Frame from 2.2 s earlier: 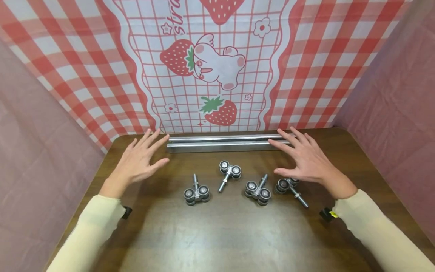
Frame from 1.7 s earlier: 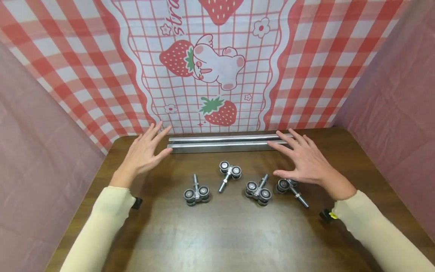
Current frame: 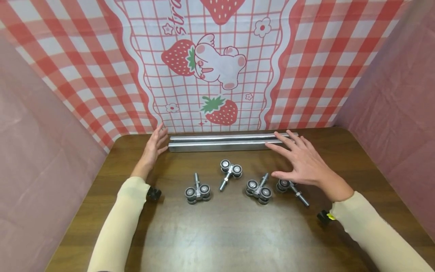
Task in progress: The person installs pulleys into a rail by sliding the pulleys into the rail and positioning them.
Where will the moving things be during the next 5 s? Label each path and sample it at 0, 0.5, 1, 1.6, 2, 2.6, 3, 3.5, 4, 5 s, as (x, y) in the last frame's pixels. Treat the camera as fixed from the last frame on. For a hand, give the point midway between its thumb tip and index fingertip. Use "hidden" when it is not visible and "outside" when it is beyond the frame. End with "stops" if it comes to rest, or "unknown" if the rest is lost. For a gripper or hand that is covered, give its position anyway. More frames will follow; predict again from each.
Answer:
left hand: (165, 126) (168, 130) (174, 134) (179, 141) stops
right hand: (272, 159) (273, 159) (272, 161) (272, 161) (271, 161) (278, 161) (285, 167) (294, 180) (292, 194) (297, 202)

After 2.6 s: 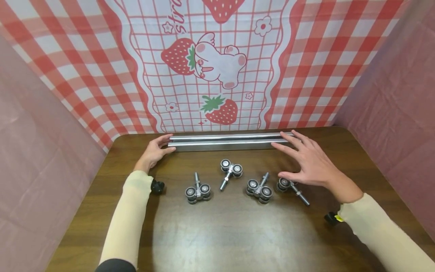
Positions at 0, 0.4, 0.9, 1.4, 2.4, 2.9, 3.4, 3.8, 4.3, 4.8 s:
metal four-wheel pulley with bolt: (291, 186) (291, 186) (291, 186) (291, 186) (291, 186) (292, 184) (291, 183) (290, 181) (285, 177) (279, 173)
right hand: (278, 160) (285, 166) (294, 180) (292, 193) (298, 202) (298, 197) (298, 195) (298, 191) (292, 179) (285, 168)

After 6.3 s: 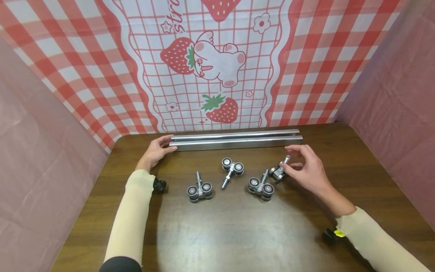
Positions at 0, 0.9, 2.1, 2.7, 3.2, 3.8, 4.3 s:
metal four-wheel pulley with bolt: (280, 171) (279, 171) (281, 169) (289, 156) (296, 147) (301, 138) (306, 132)
right hand: (286, 157) (285, 161) (286, 157) (295, 145) (302, 135) (308, 124) (313, 119)

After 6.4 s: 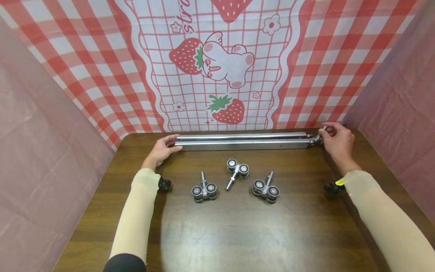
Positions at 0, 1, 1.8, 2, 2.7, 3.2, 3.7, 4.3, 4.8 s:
metal four-wheel pulley with bolt: (317, 138) (308, 136) (301, 135) (298, 135) (287, 136) (266, 136) (242, 137) (223, 136) (221, 137)
right hand: (324, 126) (314, 124) (307, 124) (305, 124) (294, 124) (272, 126) (247, 127) (227, 128) (226, 128)

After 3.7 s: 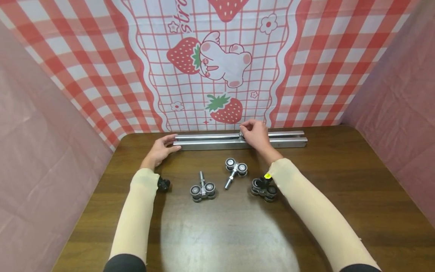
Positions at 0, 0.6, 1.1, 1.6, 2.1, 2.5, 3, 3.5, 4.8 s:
metal four-wheel pulley with bolt: (241, 136) (221, 136) (220, 137) (217, 137) (204, 137) (194, 136) (186, 136) stops
right hand: (245, 127) (225, 127) (224, 128) (221, 128) (208, 128) (198, 130) (192, 134) (191, 132) (196, 132)

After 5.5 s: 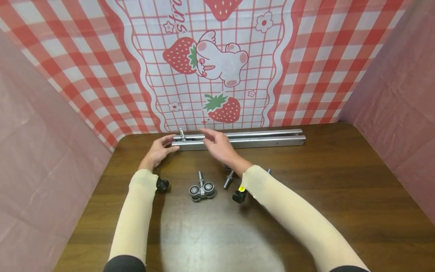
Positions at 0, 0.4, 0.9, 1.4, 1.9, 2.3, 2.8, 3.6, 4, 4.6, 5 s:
right hand: (206, 134) (218, 137) (229, 140) (240, 140) (247, 144) (253, 145) (256, 158) (266, 178) (269, 180) (269, 176) (271, 170)

